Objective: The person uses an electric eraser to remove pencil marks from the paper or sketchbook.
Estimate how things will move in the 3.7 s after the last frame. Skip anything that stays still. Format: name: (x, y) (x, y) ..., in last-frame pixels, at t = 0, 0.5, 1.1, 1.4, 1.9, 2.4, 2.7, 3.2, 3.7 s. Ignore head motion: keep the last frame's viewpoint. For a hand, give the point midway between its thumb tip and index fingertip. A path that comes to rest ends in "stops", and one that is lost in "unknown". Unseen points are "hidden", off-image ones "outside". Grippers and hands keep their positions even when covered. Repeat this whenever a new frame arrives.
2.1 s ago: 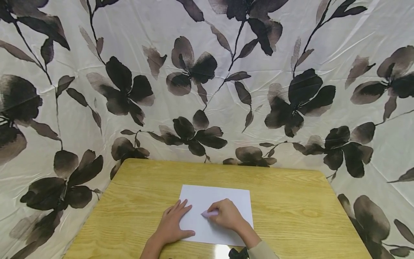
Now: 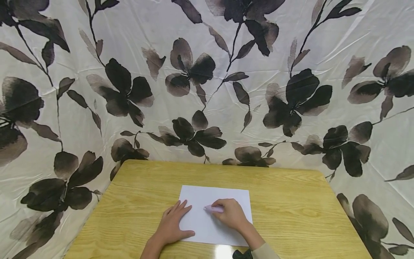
lilac electric eraser: (214, 209) (214, 216) (213, 216) (215, 211) (232, 202) (252, 199) (263, 198) (277, 197) hidden
right hand: (206, 209) (206, 215) (205, 215) (207, 210) (226, 201) (245, 196) (257, 196) (270, 195) unknown

